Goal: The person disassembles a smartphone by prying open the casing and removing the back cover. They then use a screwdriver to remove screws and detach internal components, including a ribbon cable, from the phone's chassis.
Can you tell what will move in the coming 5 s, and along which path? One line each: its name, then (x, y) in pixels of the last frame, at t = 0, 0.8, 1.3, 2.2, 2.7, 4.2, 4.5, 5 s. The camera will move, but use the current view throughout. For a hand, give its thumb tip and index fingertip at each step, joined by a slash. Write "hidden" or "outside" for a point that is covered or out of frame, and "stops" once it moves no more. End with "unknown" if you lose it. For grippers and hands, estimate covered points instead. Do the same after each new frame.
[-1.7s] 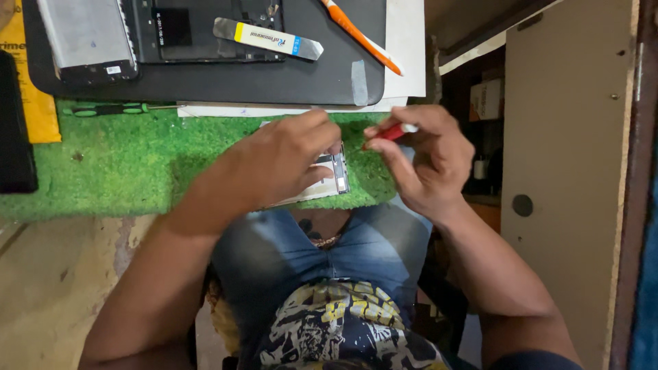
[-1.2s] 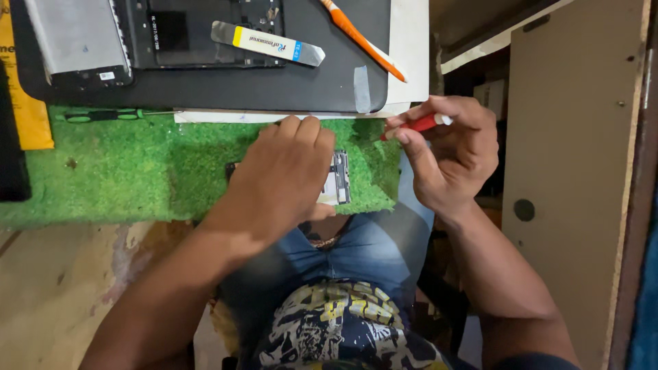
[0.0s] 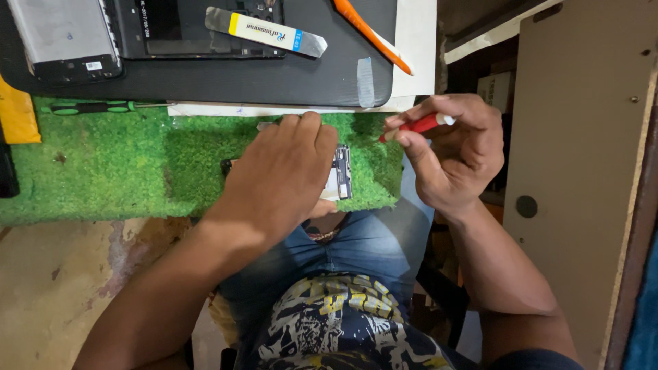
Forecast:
red and white screwdriver: (410, 127) (384, 159) (367, 180) (363, 171) (361, 167) (363, 174) (365, 168) (370, 158)
left hand: (329, 209)/(323, 146) (329, 204)/(317, 146) (328, 201)/(323, 141) (356, 178)/(360, 153) (352, 174)/(361, 154) (363, 182)/(360, 154) (344, 175)/(363, 155) (340, 157)/(335, 136)
right hand: (403, 134)/(439, 102) (375, 180)/(372, 173) (362, 174)/(365, 160) (352, 168)/(355, 149) (357, 172)/(361, 146) (358, 176)/(368, 160) (366, 186)/(364, 160) (385, 172)/(373, 143)

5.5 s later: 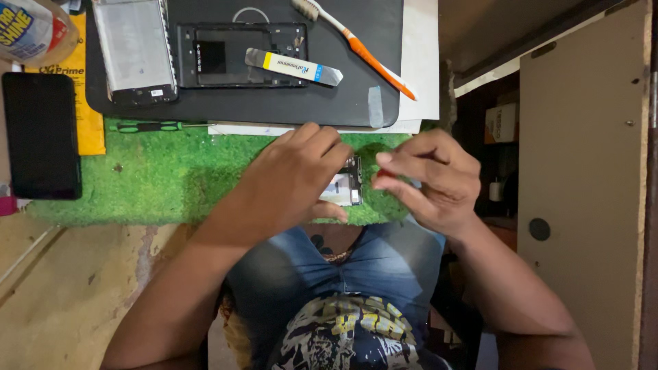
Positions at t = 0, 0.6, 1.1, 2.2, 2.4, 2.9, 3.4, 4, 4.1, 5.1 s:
red and white screwdriver: (381, 177) (393, 161) (389, 164) (376, 204) (375, 201) (373, 195) (372, 188) (378, 184) (380, 180) (379, 175)
narrow black plastic phone cover piece: (356, 181) (353, 173) stops
left hand: (339, 223)/(344, 160) (331, 210)/(322, 165) (331, 207)/(322, 163) (329, 205)/(325, 162) (330, 204)/(327, 160) (334, 202)/(347, 156) (342, 204)/(355, 166) (340, 205)/(350, 157) (341, 203)/(350, 157) (342, 203)/(349, 147)
right hand: (378, 180)/(378, 146) (402, 161)/(399, 132) (392, 165)/(390, 138) (378, 204)/(366, 193) (360, 221)/(362, 199) (358, 208)/(358, 192) (381, 196)/(366, 175) (368, 192)/(362, 160) (382, 189)/(376, 161) (384, 176)/(375, 155)

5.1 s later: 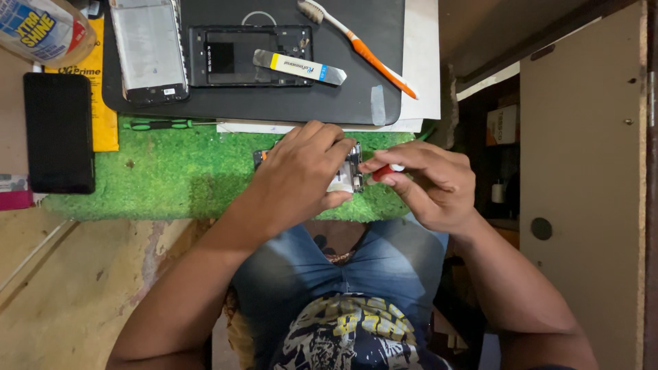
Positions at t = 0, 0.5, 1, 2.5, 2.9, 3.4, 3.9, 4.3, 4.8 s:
red and white screwdriver: (381, 173) (375, 191) (375, 194) hidden hidden hidden (373, 184) (405, 159) (406, 155)
left hand: (345, 202)/(353, 146) (344, 200)/(354, 146) (344, 200)/(353, 145) (352, 203)/(352, 183) (356, 201)/(353, 184) (358, 200)/(358, 181) (352, 196)/(351, 182) (347, 192)/(347, 188) (345, 185)/(345, 182)
right hand: (387, 174)/(378, 153) (377, 192)/(367, 176) (379, 196)/(365, 183) (366, 189)/(363, 169) (364, 198)/(360, 174) (368, 194)/(365, 168) (376, 183)/(371, 164) (414, 150)/(416, 129) (414, 144)/(419, 122)

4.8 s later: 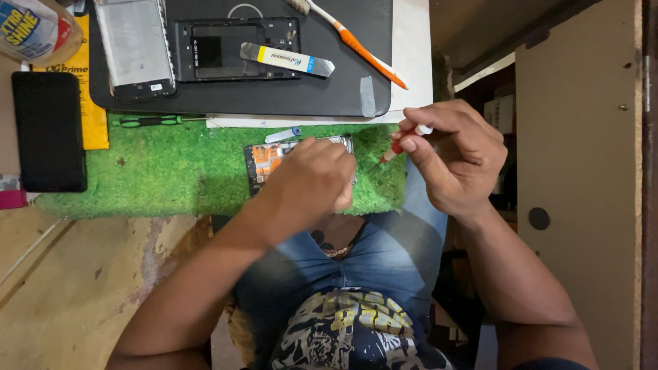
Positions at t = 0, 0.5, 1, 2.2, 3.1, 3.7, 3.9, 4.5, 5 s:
red and white screwdriver: (399, 147) (404, 142) (405, 142) (403, 138) (411, 141) (389, 125) (387, 131) (432, 102) (360, 82)
left hand: (339, 179)/(340, 176) (352, 178)/(347, 172) (334, 158)/(342, 154) (341, 164)/(336, 157) (331, 156)/(322, 145) (326, 196)/(325, 144) (323, 199)/(327, 152) (325, 201)/(325, 157) (310, 144)/(297, 117)
right hand: (407, 136)/(410, 113) (413, 129)/(416, 109) (415, 127)/(417, 113) (414, 123)/(415, 104) (418, 128)/(421, 109) (388, 132)/(382, 102) (382, 136)/(377, 120) (461, 110)/(476, 101) (380, 112)/(385, 97)

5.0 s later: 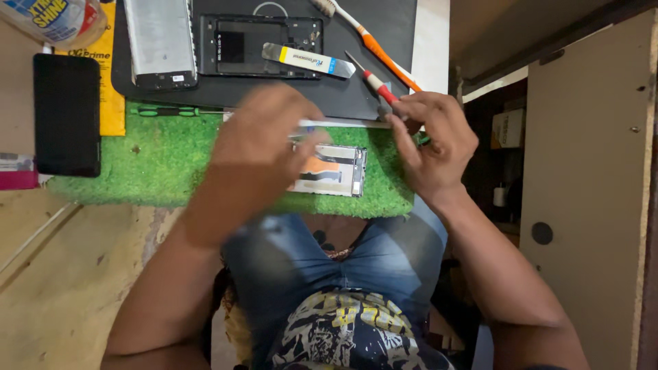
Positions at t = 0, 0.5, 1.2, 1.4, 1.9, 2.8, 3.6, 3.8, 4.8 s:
red and white screwdriver: (378, 86) (322, 98) stops
opened phone chassis with orange parts: (313, 169) (313, 169) (313, 169) (313, 169) (313, 169) (304, 161) (297, 162) stops
small silver and blue pry blade: (302, 133) (302, 133) (336, 155) (345, 161) (367, 175) (389, 154) (366, 165) (366, 164) (360, 168)
narrow black plastic phone cover piece: (359, 173) (359, 173) (359, 173) (359, 173) (358, 170) (356, 167) (349, 164) stops
left hand: (323, 144)/(313, 117) (292, 135)/(292, 130) (296, 135)/(295, 140) (298, 133)/(289, 138) (366, 177)/(370, 162) (354, 189)/(349, 148) (349, 177)/(341, 139) stops
right hand: (393, 117)/(399, 103) (400, 114)/(406, 102) (398, 124)/(397, 115) (407, 120)/(406, 114) (381, 165)/(369, 153) (393, 156)/(389, 152) (369, 166)/(366, 160) (370, 167)/(369, 161) (358, 169)/(370, 171)

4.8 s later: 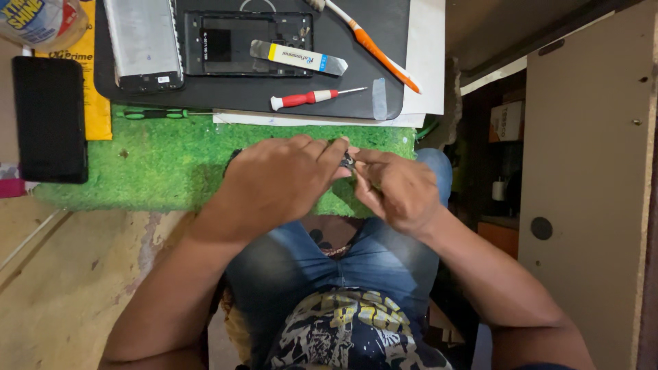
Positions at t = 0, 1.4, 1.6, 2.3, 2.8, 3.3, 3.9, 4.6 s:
small silver and blue pry blade: (355, 170) (361, 178) (360, 185) (370, 158) hidden hidden hidden hidden
left hand: (344, 175)/(337, 134) (347, 189)/(341, 143) (346, 195)/(338, 139) (348, 193)/(338, 143) (356, 193)/(346, 138) (357, 202)/(350, 141) (356, 204)/(350, 141) (347, 204)/(350, 138)
right hand: (354, 167)/(366, 169) (361, 184)/(370, 179) (362, 194)/(368, 185) (376, 167)/(376, 155) (365, 185)/(365, 168) (369, 189)/(365, 167) (372, 189)/(365, 166) (376, 186)/(374, 171)

